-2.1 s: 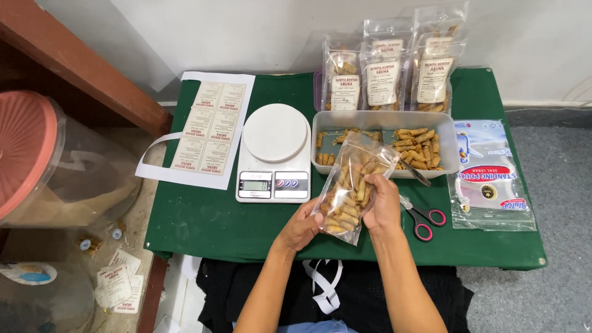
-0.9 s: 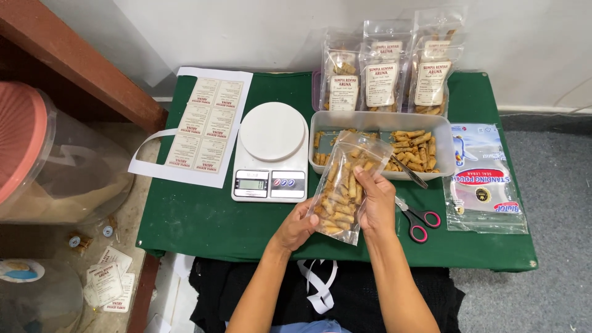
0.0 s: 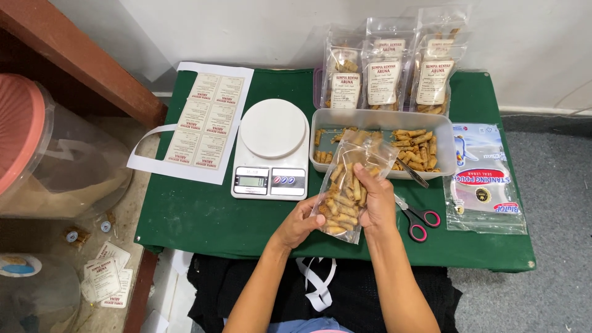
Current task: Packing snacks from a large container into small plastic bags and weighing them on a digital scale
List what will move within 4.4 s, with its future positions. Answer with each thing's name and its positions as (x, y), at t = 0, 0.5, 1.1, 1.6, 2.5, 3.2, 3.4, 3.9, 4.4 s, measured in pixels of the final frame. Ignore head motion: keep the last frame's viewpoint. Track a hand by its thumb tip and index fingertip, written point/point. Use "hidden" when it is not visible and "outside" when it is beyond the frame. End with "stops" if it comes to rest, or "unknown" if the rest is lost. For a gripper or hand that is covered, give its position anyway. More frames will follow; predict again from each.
left hand: (328, 216)/(340, 191) (316, 208)/(332, 191) (293, 199)/(328, 185) (328, 192)/(327, 167) (358, 153)/(356, 126) (365, 158)/(359, 131) (369, 161)/(360, 130) (368, 164)/(360, 126) (368, 165)/(358, 138)
right hand: (350, 164)/(351, 171) (365, 167)/(353, 164) (356, 167)/(349, 175) (372, 163)/(367, 162) (364, 165)/(358, 165) (368, 164)/(359, 164) (367, 166)/(358, 164) (367, 165)/(359, 165) (367, 165)/(363, 169)

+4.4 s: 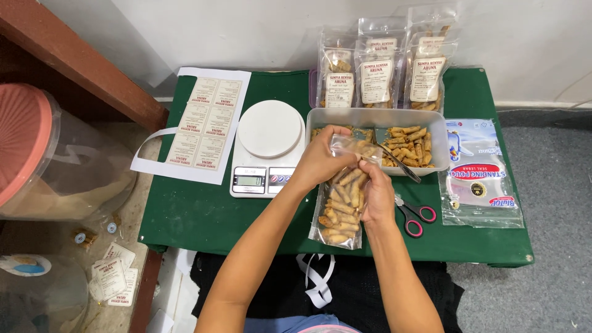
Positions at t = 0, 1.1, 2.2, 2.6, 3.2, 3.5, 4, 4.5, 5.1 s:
clear unlabeled pouch of snack rolls: (344, 194) (345, 196) (344, 201) (346, 200) (342, 186) (332, 179) (327, 179) (330, 181) (316, 188)
left hand: (359, 162)/(350, 136) (350, 155)/(345, 138) (353, 158)/(351, 137) (353, 151)/(351, 143) (342, 155)/(346, 154) (329, 167)/(334, 164) (326, 173)/(331, 159) (328, 180)/(335, 163) (320, 187)/(320, 172)
right hand: (360, 162)/(356, 167) (354, 157)/(353, 161) (354, 160)/(347, 171) (356, 159)/(347, 169) (359, 158)/(347, 156) (352, 167)/(363, 144) (352, 173)/(352, 175) (347, 175)/(354, 169) (329, 173)/(330, 170)

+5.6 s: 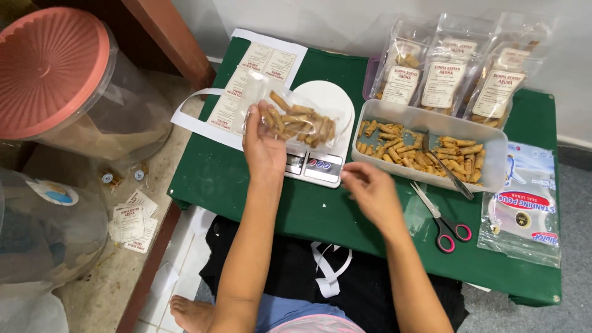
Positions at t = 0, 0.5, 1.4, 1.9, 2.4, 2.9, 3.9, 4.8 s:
clear unlabeled pouch of snack rolls: (293, 119) (308, 110) stops
white sheet of printed labels: (253, 87) (253, 87) (253, 87) (253, 87) (253, 87) (253, 87) (198, 77) (279, 247)
left hand: (255, 109)/(257, 107) (267, 100)/(267, 96) (279, 119)/(267, 101) (270, 122)/(257, 99) (275, 131)/(275, 117) (235, 151)/(235, 140) (173, 110)/(125, 99) (213, 122)/(220, 172)
right hand: (343, 175)/(343, 167) (330, 157)/(333, 142) (329, 160)/(335, 140) (334, 165)/(336, 147) (339, 169)/(339, 152) (304, 180)/(299, 172) (267, 194)/(263, 191) (353, 212)/(338, 194)

